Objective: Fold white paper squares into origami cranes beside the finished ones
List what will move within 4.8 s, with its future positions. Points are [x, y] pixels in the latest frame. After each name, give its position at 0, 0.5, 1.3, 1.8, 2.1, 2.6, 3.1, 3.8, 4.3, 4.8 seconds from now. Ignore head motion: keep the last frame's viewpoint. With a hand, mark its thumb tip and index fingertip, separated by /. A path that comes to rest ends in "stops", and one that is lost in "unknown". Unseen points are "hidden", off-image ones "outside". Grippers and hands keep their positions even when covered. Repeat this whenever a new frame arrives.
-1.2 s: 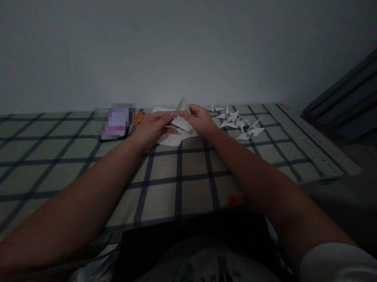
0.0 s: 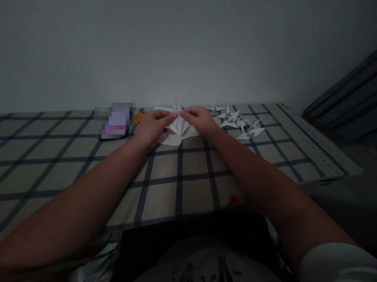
white origami paper: [178, 120] [181, 122] [181, 126] [182, 126] [182, 126] [183, 126] [182, 126] [177, 118] [177, 119] [179, 121]
left hand: [178, 115]/[174, 118] [181, 119]/[180, 121] [183, 122]/[179, 126] [183, 123]/[180, 127] [183, 123]/[180, 126] [183, 123]/[180, 127] [183, 123]/[180, 127] [176, 113]/[178, 117] [175, 114]/[179, 118] [178, 116]/[180, 118]
right hand: [177, 113]/[182, 118] [178, 112]/[182, 115] [177, 112]/[181, 116] [178, 107]/[183, 113] [181, 106]/[182, 113] [184, 109]/[186, 114] [178, 109]/[184, 116] [177, 112]/[181, 111] [178, 114]/[185, 115] [176, 115]/[184, 117]

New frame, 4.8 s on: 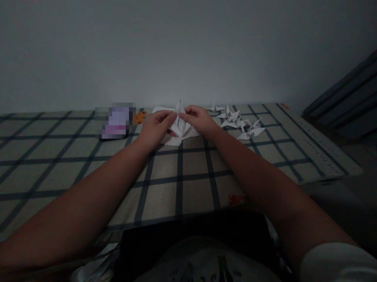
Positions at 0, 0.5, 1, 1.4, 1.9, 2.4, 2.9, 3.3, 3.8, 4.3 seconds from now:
white origami paper: [179, 121] [183, 125] [183, 126] [184, 127] [178, 119] [180, 121] [182, 120] [184, 117] [185, 118] [186, 115]
left hand: [178, 116]/[180, 118] [182, 122]/[181, 125] [182, 123]/[183, 127] [184, 125]/[184, 128] [176, 114]/[178, 115] [177, 116]/[179, 115] [180, 118]/[178, 107] [182, 120]/[176, 104] [183, 122]/[176, 104] [164, 115]/[148, 103]

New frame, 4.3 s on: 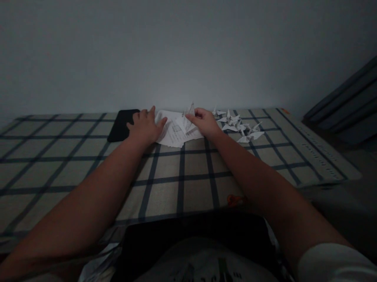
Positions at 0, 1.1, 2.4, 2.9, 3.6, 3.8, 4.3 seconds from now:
white origami paper: [188, 119] [187, 122] [183, 123] [182, 123] [186, 123] [189, 120] [189, 121]
left hand: [168, 118]/[154, 107] [182, 121]/[182, 114] [181, 122]/[178, 111] [181, 121]/[175, 109] [184, 124]/[180, 110] [187, 124]/[183, 127] [188, 128]/[183, 133]
right hand: [184, 114]/[192, 119] [183, 116]/[189, 120] [182, 120]/[184, 114] [182, 120]/[184, 113] [181, 118]/[186, 119] [183, 114]/[189, 117] [186, 114]/[191, 115]

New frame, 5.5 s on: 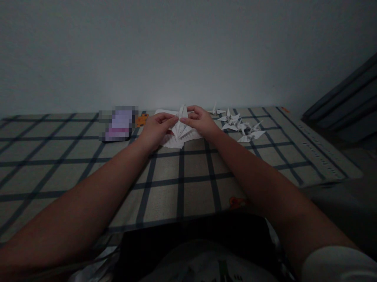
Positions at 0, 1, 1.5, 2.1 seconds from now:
white origami paper: [181, 124] [177, 128] [178, 130] [175, 131]
left hand: [179, 119]/[176, 120] [179, 119]/[171, 127] [179, 117]/[172, 127] [171, 110]/[165, 128]
right hand: [179, 119]/[183, 114] [177, 124]/[183, 128] [176, 129]/[184, 131] [174, 134]/[184, 135]

